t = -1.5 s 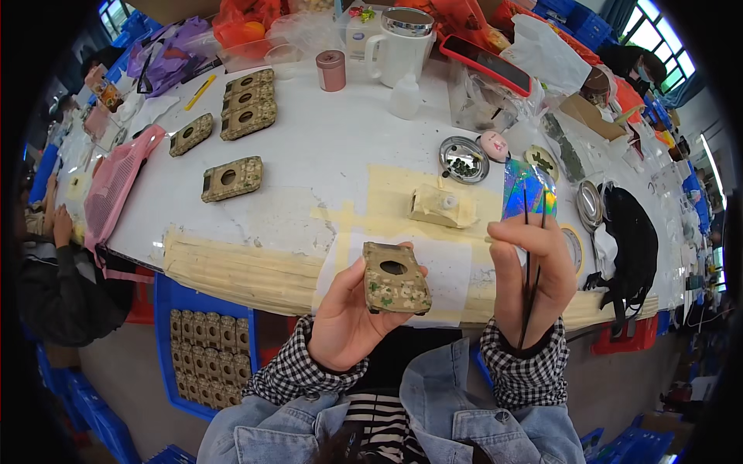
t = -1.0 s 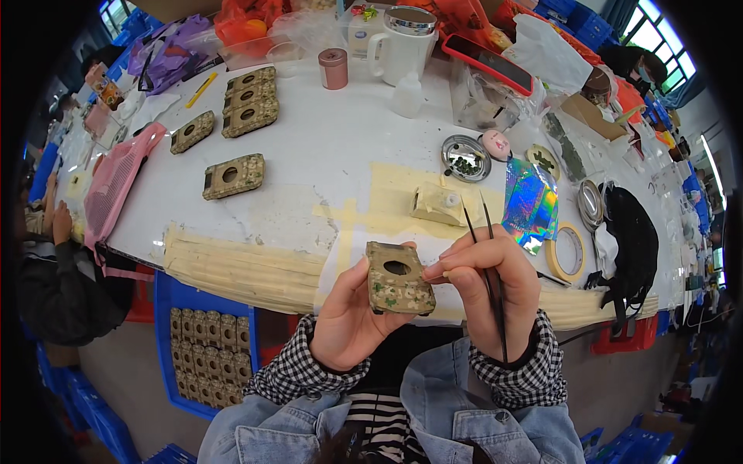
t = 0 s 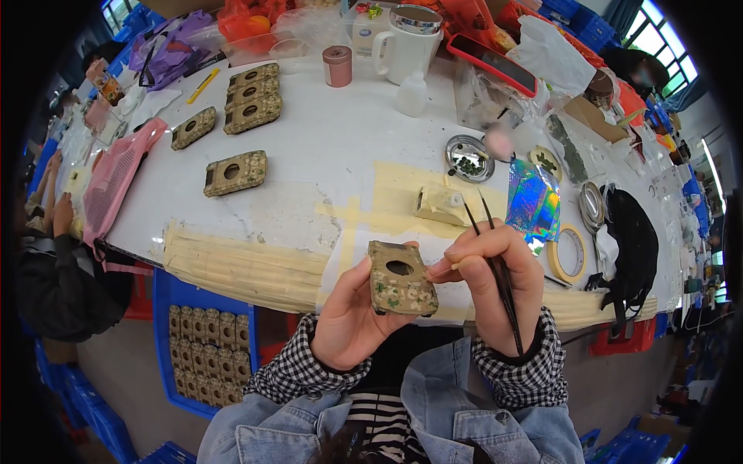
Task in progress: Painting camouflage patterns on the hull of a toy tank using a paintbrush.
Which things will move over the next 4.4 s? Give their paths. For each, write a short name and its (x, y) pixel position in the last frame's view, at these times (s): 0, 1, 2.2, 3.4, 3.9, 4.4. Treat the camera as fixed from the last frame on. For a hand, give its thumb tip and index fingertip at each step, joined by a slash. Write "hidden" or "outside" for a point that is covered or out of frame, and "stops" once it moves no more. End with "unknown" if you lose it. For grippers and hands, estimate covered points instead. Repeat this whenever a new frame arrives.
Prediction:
camouflage toy tank hull: (402, 278) (377, 270) (381, 273) hidden (383, 271) (385, 271)
black tweezers: (499, 273) (498, 289) (490, 281) stops
thin wooden glue applicator: (450, 268) (466, 203) stops
left hand: (359, 257)/(411, 248) (329, 249)/(385, 232) (340, 251)/(391, 236) unknown
right hand: (459, 260)/(458, 257) (468, 287)/(471, 264) (464, 279)/(455, 277) stops

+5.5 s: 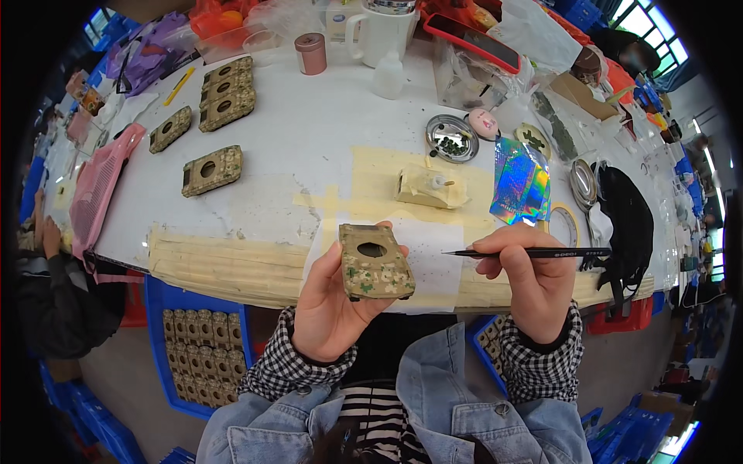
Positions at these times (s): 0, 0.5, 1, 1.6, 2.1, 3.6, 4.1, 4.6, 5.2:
black tweezers: (526, 253) (506, 265) (498, 268) (498, 270) (496, 271) (496, 269) (530, 247) (484, 209) (505, 256)
thin wooden glue applicator: (448, 183) (448, 183) (448, 183) (448, 183) (448, 183) (448, 183) (448, 183) (451, 181) (447, 255)
right hand: (495, 249)/(480, 246) (439, 284)/(434, 268) (429, 287)/(426, 272) (428, 289)/(424, 272) (424, 290)/(422, 271) (427, 287)/(422, 270) (484, 245)/(475, 224) (458, 189)/(467, 174) (455, 246)/(461, 233)

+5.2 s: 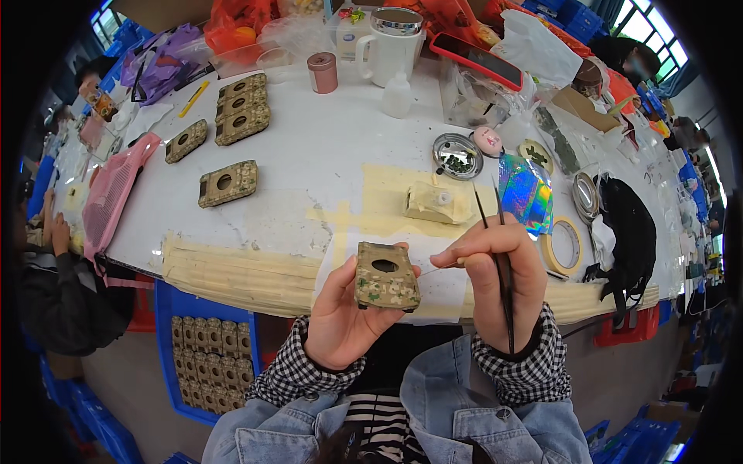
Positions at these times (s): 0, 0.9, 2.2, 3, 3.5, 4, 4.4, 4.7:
camouflage toy tank hull: (385, 276) (386, 273) (367, 270) (358, 271) (362, 273) stops
black tweezers: (504, 267) (482, 265) (494, 212) (490, 245) (484, 238) stops
thin wooden glue applicator: (450, 267) (433, 260) (461, 187) (455, 199) stops
left hand: (346, 255)/(399, 245) (347, 255)/(399, 247) (322, 253)/(382, 239) (317, 253)/(370, 234) (322, 253)/(374, 236) (323, 253)/(374, 235) (318, 253)/(378, 238) (320, 253)/(381, 239)
right hand: (457, 258)/(463, 246) (442, 251)/(441, 252) (473, 186)/(479, 183) (464, 251)/(457, 251) (460, 242)/(453, 245) stops

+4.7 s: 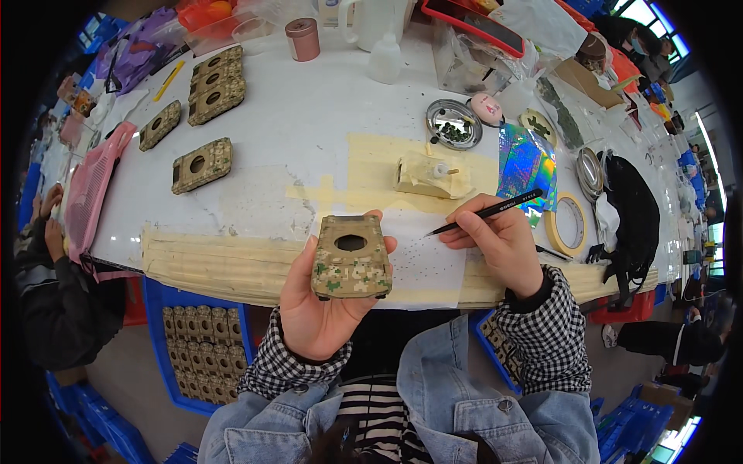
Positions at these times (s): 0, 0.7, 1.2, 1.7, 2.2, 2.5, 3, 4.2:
camouflage toy tank hull: (352, 255) (352, 255) (358, 255) (370, 260) (373, 261) (373, 262) hidden (372, 261)
black tweezers: (484, 213) (482, 214) (511, 213) (506, 265) (496, 265) stops
left hand: (301, 237)/(370, 217) (302, 237)/(370, 215) (308, 238)/(371, 217) (321, 245)/(380, 221) (326, 246)/(386, 227) (324, 246)/(386, 225) unknown
right hand: (460, 215)/(451, 221) (458, 217)/(450, 221) (493, 206)/(478, 214) (469, 267)/(453, 256) (463, 267)/(445, 257) (460, 266)/(443, 259) (457, 271)/(442, 258) (450, 270)/(436, 260)

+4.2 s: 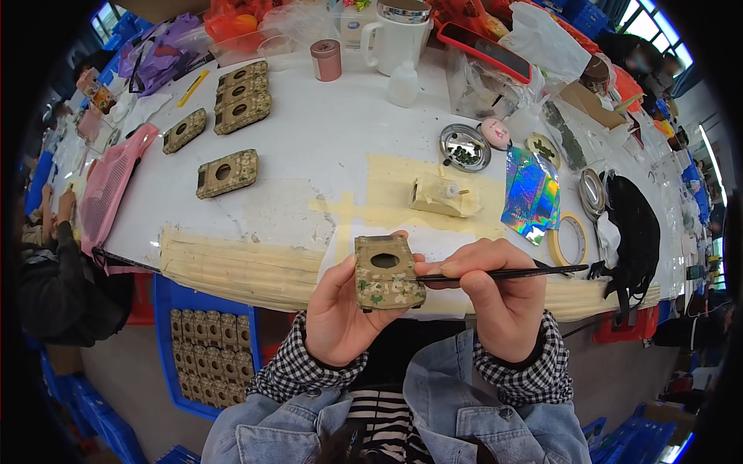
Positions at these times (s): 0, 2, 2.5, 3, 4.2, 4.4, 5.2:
black tweezers: (497, 274) (496, 272) (497, 268) (503, 297) (496, 304) (501, 285) (513, 226)
right hand: (460, 278)/(448, 269) (459, 277)/(450, 270) (466, 273)/(454, 265) (447, 303)/(448, 282) (436, 316)/(441, 287) unknown

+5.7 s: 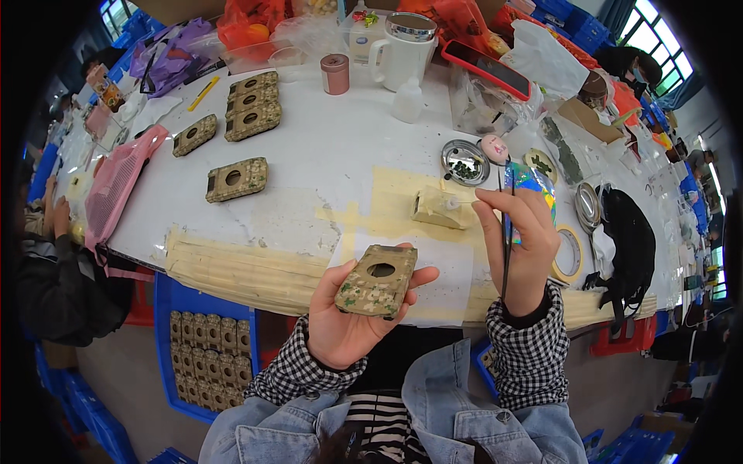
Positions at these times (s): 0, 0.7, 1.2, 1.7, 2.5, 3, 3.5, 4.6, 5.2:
camouflage toy tank hull: (377, 280) (387, 290) (386, 291) (331, 274) (313, 270) (318, 270) (319, 270) hidden hidden
black tweezers: (507, 234) (477, 285) (475, 285) (509, 220) (462, 264) (453, 253) stops
thin wooden glue applicator: (470, 201) (431, 285) (429, 284) (474, 192) (465, 203) stops
left hand: (350, 259)/(407, 245) (355, 266)/(408, 265) (356, 265)/(409, 264) (297, 256)/(365, 230) (276, 253)/(351, 225) (284, 252)/(355, 226) (286, 252)/(357, 228) unknown
right hand: (480, 212)/(486, 197) (435, 279)/(435, 272) (436, 277)/(433, 272) (487, 190)/(492, 187) (426, 274)/(421, 263) (422, 261)/(413, 259) stops

